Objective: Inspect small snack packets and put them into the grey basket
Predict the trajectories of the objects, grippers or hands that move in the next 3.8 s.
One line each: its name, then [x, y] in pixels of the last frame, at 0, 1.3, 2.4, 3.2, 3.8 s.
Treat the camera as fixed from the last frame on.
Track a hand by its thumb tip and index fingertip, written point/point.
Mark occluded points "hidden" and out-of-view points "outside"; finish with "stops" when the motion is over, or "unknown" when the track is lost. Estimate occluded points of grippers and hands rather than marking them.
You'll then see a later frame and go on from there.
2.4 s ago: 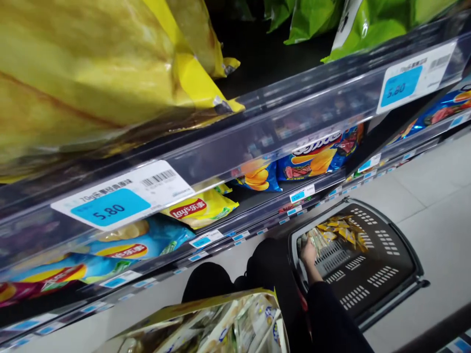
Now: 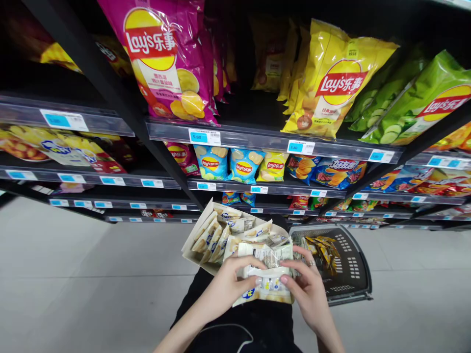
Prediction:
cream snack packet with blue logo: [265, 272] [261, 295] [262, 272] [271, 263] [264, 255]
left hand: [260, 280]/[266, 277] [241, 301]/[239, 297] [244, 270]/[237, 279] [254, 267]/[243, 273] [250, 249]/[261, 257]
right hand: [283, 276]/[279, 268] [275, 291]/[281, 296] [281, 269]/[278, 269] [282, 261]/[300, 257] [287, 253]/[283, 250]

